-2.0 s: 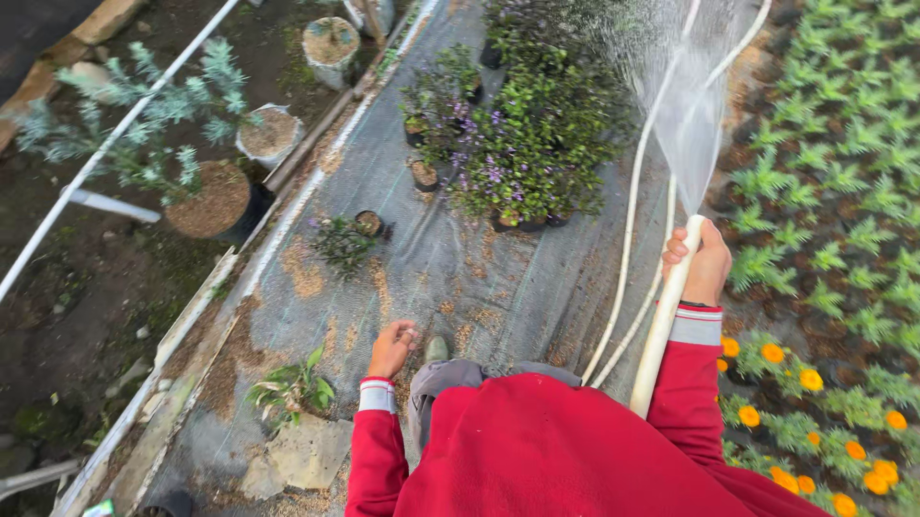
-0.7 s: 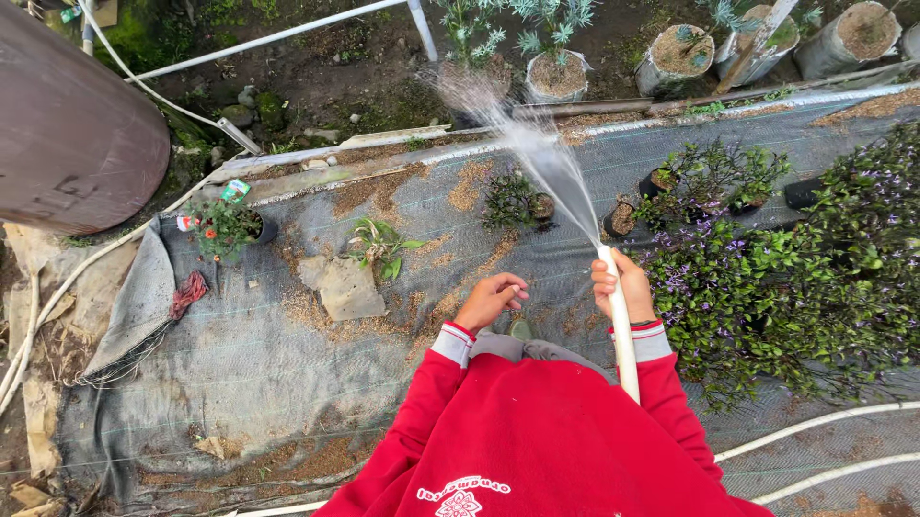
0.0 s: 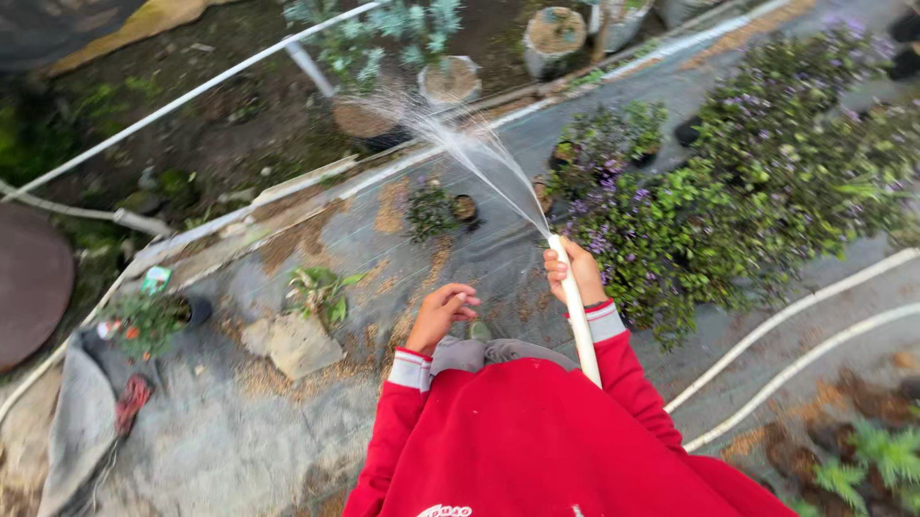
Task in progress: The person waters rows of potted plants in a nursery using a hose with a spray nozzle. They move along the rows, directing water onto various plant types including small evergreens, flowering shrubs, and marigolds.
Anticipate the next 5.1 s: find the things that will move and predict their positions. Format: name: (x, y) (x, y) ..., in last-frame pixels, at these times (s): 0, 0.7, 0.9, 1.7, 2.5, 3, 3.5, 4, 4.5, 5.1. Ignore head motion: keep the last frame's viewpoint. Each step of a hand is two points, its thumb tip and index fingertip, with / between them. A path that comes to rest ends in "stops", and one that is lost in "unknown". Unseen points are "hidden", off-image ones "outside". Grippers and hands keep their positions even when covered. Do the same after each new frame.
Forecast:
white garden hose: (576, 310) (597, 317) (601, 315) (649, 326) (655, 324) (654, 324) (676, 319) (671, 287) (734, 252) (758, 246)
left hand: (462, 295)/(471, 293) (476, 293)/(487, 293) (478, 293)/(487, 292) (474, 298)/(485, 296) (477, 295)/(488, 294) (478, 294)/(489, 293) (456, 274)/(466, 274) (484, 235)/(494, 236) (598, 195)/(607, 197) (607, 193)/(616, 197)
right hand: (564, 237)/(553, 244) (597, 236)/(584, 239) (598, 236)/(586, 239) (671, 237)/(658, 239) (683, 237)/(670, 238) (683, 239)/(671, 239) (729, 232)/(715, 231) (716, 198)/(703, 199) (773, 173)/(760, 175) (801, 169)/(787, 169)

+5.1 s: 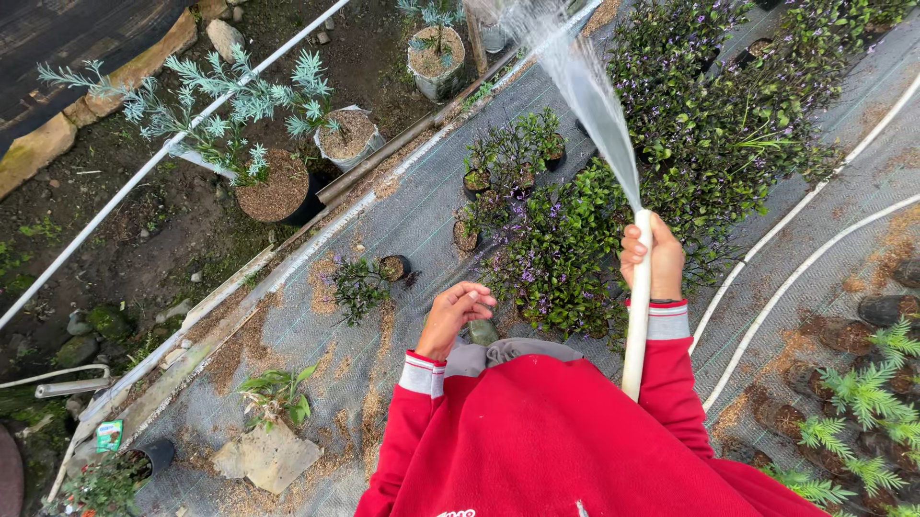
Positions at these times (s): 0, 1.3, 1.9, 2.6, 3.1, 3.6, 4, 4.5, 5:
white garden hose: (640, 304) (671, 305) (699, 303) (738, 301) (749, 298) (744, 301) (737, 296) (742, 304) (746, 303)
right hand: (656, 216)/(644, 217) (705, 214)/(692, 215) (750, 209)/(734, 208) (818, 200)/(797, 199) (829, 199)/(809, 196) (825, 201)/(805, 199) (811, 195)/(792, 192) (822, 201)/(801, 200) (833, 203)/(811, 201)

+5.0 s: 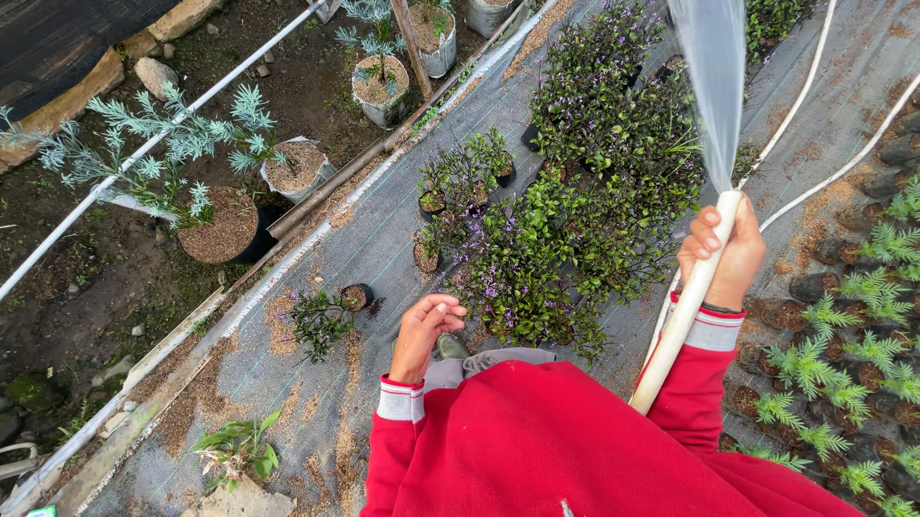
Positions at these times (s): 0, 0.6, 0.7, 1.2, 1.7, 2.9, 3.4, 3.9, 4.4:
white garden hose: (691, 299) (718, 298) (719, 298) (723, 296) (726, 295) (612, 274) (513, 318) (487, 321) (462, 395)
left hand: (442, 305)/(455, 302) (448, 302)/(459, 299) (450, 301)/(461, 299) (446, 303)/(457, 300) (446, 303)/(457, 301) (422, 320)/(432, 315) (409, 348)/(420, 342) (384, 404)/(393, 393) outside
right hand: (751, 200)/(733, 200) (805, 190)/(783, 191) (805, 189)/(783, 189) (807, 188)/(783, 193) (811, 188)/(788, 190) (624, 178)/(611, 183) (482, 241)/(476, 245) (430, 263)/(428, 274) (395, 354)/(394, 360)

